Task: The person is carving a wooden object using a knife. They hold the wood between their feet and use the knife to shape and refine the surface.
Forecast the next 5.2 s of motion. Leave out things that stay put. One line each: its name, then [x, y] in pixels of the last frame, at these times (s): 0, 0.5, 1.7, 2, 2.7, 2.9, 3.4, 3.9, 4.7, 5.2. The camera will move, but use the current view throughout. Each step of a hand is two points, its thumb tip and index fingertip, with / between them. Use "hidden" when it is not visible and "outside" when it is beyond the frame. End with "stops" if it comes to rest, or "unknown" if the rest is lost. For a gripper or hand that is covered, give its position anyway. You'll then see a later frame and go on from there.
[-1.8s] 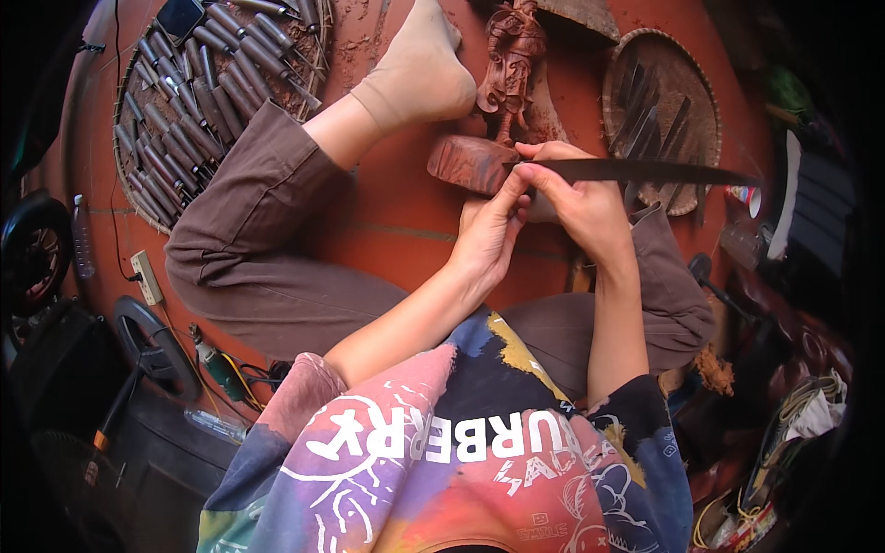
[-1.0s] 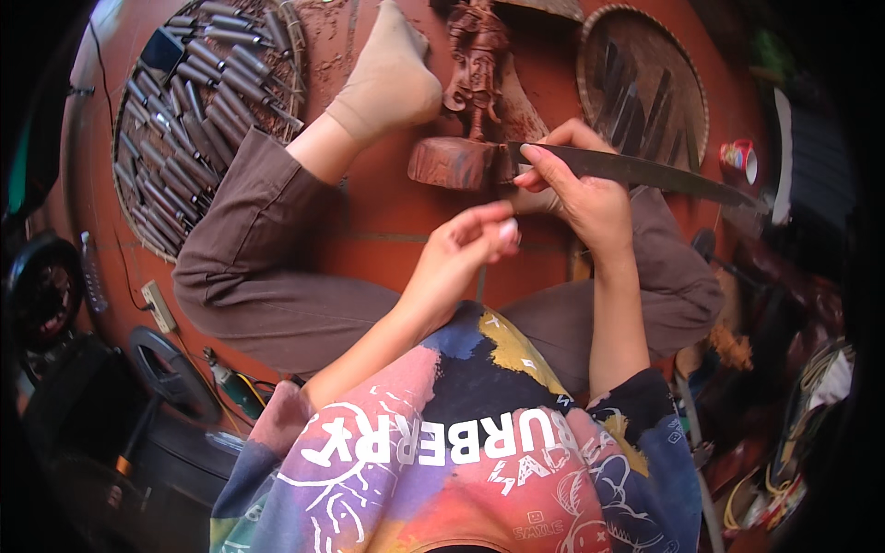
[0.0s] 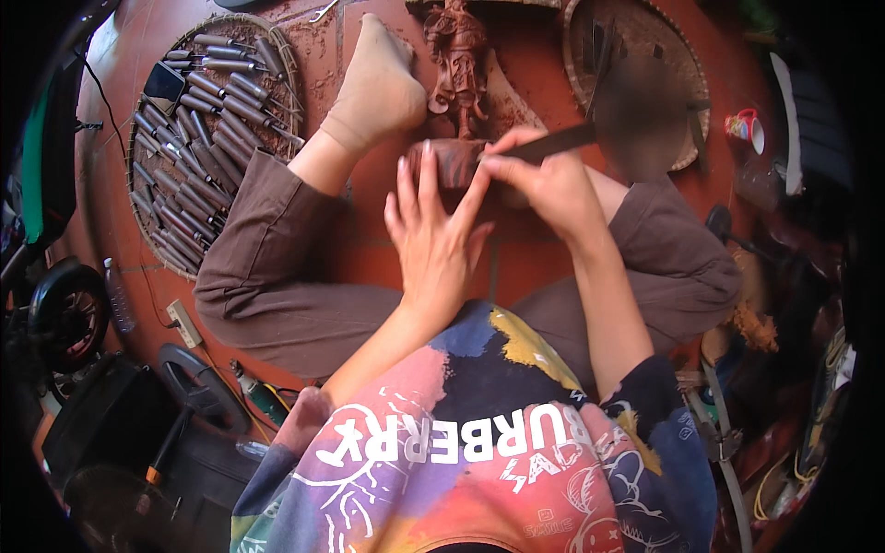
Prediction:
long dark carving knife: [560, 141] [562, 116] [622, 124] stops
narrow steel carving blade: hidden hidden [696, 129] [696, 129] [696, 129] [696, 129] [696, 129] [696, 129] [696, 129] [666, 106]
left hand: [475, 231]/[480, 170] [476, 218]/[481, 155] [461, 188]/[399, 133] [462, 177]/[399, 133] [459, 173]/[399, 126] [458, 172]/[398, 125] [458, 173]/[395, 126] [460, 173]/[395, 127] [453, 173]/[395, 126] [453, 170]/[395, 122]
right hand: [487, 165]/[487, 161] [491, 150]/[491, 150] [627, 119]/[632, 120] [653, 124]/[655, 131] [662, 126]/[662, 131] [642, 118]/[644, 126] [652, 125]/[658, 130] [658, 112]/[661, 115] [673, 136]/[678, 138] [640, 114]/[646, 123]

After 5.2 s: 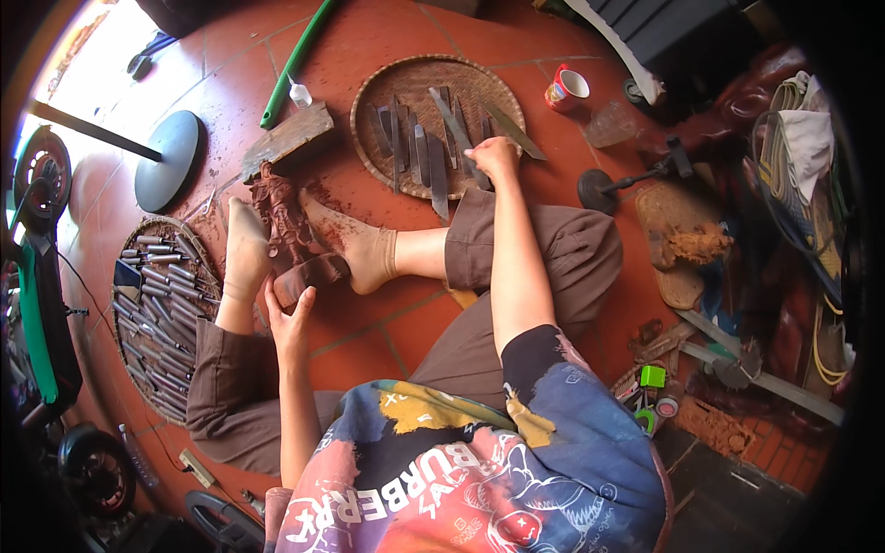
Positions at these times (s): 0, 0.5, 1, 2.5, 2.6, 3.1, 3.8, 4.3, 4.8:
carved wooden statue: [289, 231] [292, 232] [286, 232] [265, 235] stops
wide pointed carving knife: [512, 130] [512, 130] [511, 121] [313, 243] [307, 241] [292, 234] [278, 241] [276, 228] [265, 223]
narrow steel carving blade: [458, 134] [498, 135] stops
left hand: [311, 287]/[272, 269] [312, 288]/[273, 271] [318, 289]/[274, 276] [354, 306]/[318, 268] [351, 311]/[315, 274] [346, 306]/[307, 269] [344, 308]/[300, 273] [342, 296]/[300, 264] [334, 289]/[294, 262]
right hand: [469, 152]/[479, 155] [509, 141]/[515, 140] [522, 140]/[533, 133] [316, 266]/[316, 263] [314, 265]/[315, 261] [305, 262]/[306, 257] [297, 263]/[301, 256] [297, 256]/[301, 250] [290, 254]/[293, 247]

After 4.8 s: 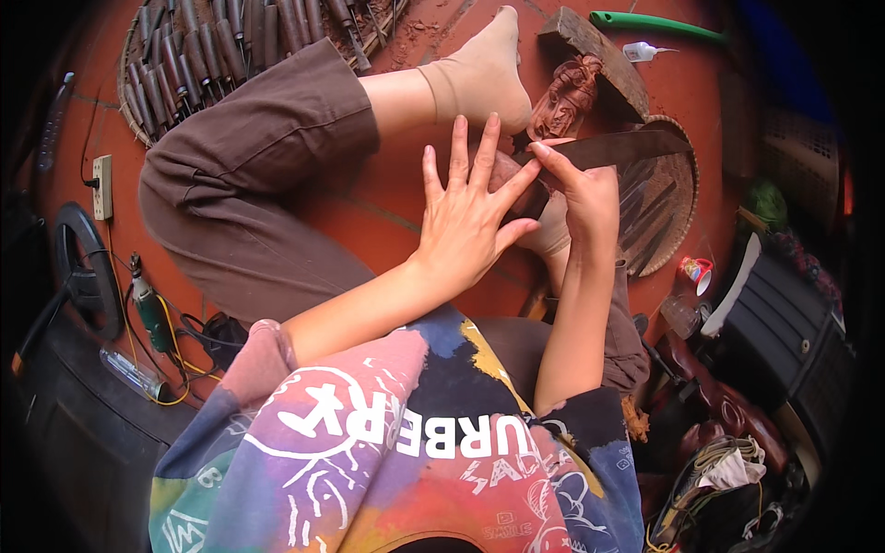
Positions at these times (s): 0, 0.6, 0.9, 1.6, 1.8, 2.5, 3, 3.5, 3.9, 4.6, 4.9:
wide pointed carving knife: [608, 149] [604, 159] [607, 161] [607, 182] [608, 177] [608, 177] [597, 187] [605, 197] [599, 204] [598, 217] [598, 209]
right hand: [536, 155]/[538, 147] [536, 151]/[536, 147] [538, 152]/[536, 148] [539, 169]/[538, 162] [548, 159]/[545, 154] [551, 160]/[550, 154] [551, 171]/[547, 163] [547, 176]/[543, 169] [550, 177]/[547, 170] [546, 189]/[544, 177] [547, 189]/[545, 179]

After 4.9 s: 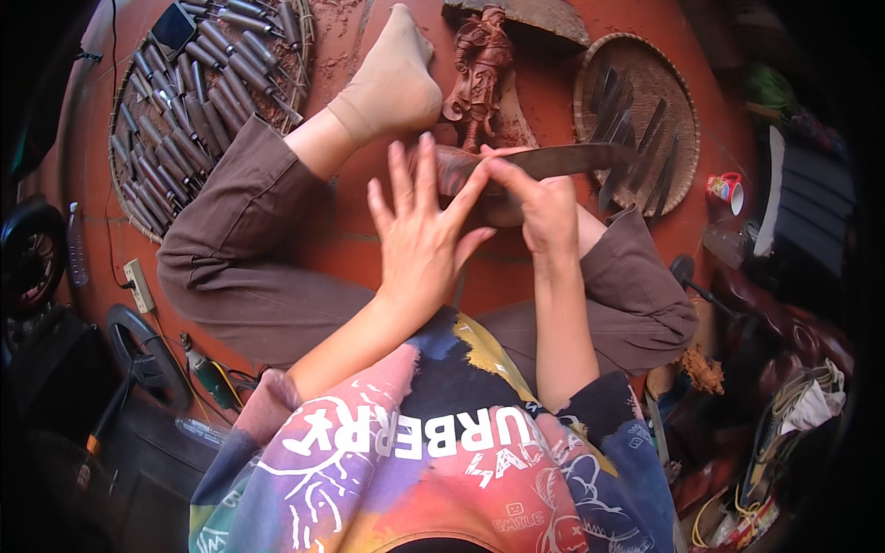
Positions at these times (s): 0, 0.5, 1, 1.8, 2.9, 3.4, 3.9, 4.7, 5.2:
wide pointed carving knife: [560, 160] [558, 160] [556, 154] [570, 155] [570, 147] [556, 134] [565, 150] [565, 167] [632, 158]
left hand: [481, 229]/[490, 164] [483, 224]/[478, 167] [477, 163]/[495, 164] [489, 162]/[499, 166] [475, 217]/[491, 152] [481, 214]/[496, 144] [478, 229]/[495, 159] [478, 211]/[504, 150] [458, 198]/[487, 140]
right hand: [495, 161]/[492, 152] [497, 152]/[493, 147] [484, 159]/[481, 152] [513, 134]/[508, 128] [495, 143]/[491, 139] [499, 135]/[493, 131] [498, 150]/[492, 145] [511, 149]/[503, 141] [583, 135]/[571, 131]

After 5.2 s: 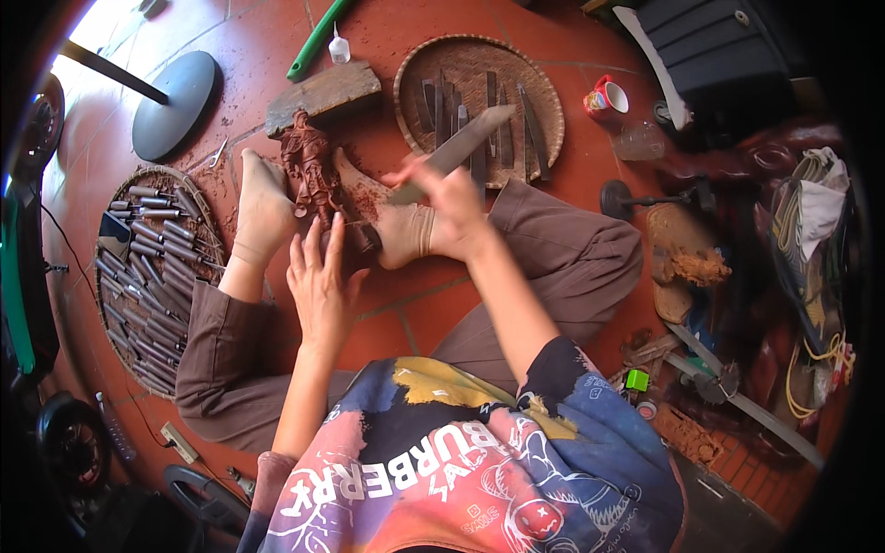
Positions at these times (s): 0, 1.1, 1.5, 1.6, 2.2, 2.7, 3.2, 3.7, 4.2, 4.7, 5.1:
carved wooden statue: [318, 182] [333, 174] [349, 204] [354, 222] [353, 225] [359, 230] [354, 227] [339, 218] [335, 219] [330, 206] [332, 203]
wooden support block: [324, 97] [324, 97] [324, 97] [324, 97] [330, 92] [339, 118] [314, 116] [315, 124] [330, 137] stops
wide pointed carving knife: [454, 152] [555, 142] stops
left hand: [354, 271]/[339, 219] [351, 254]/[362, 222] [368, 301]/[374, 269] [307, 251]/[307, 230] [342, 112]/[334, 84] [333, 167]/[342, 149] [317, 108]/[289, 114] [291, 131]/[298, 104] [293, 141]/[302, 117] [355, 279]/[333, 257] [358, 291]/[345, 270]
right hand: [415, 162]/[408, 164] [364, 160]/[373, 145] [350, 215]/[338, 195] [357, 220]/[341, 202] [355, 238]/[342, 208] [371, 242]/[348, 212] [362, 235]/[343, 207] [345, 204]/[331, 199] [334, 198]/[323, 197] [326, 187]/[337, 187] [333, 173]/[342, 177]

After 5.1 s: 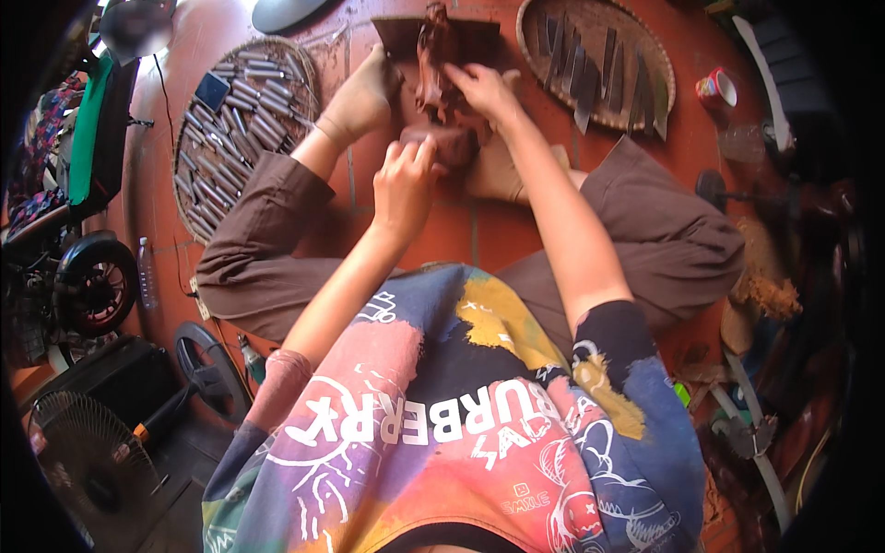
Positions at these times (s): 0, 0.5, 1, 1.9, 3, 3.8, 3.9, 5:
wide pointed carving knife: [661, 102] [661, 102] [661, 102] [661, 102] [661, 102] [661, 102] [661, 102] [564, 128]
left hand: [439, 169]/[432, 142] [453, 174]/[460, 134] [463, 196]/[469, 171] [442, 159]/[471, 122] [555, 57]/[569, 59] [345, 68]/[374, 65] [371, 85]/[397, 86] [484, 196]/[480, 164]
right hand: [444, 64]/[450, 76] [453, 61]/[455, 80] [615, 95]/[611, 100] [634, 93]/[631, 100] [667, 91]/[666, 98] [677, 110]/[680, 118] [676, 111]/[681, 120] [550, 89]/[516, 101]

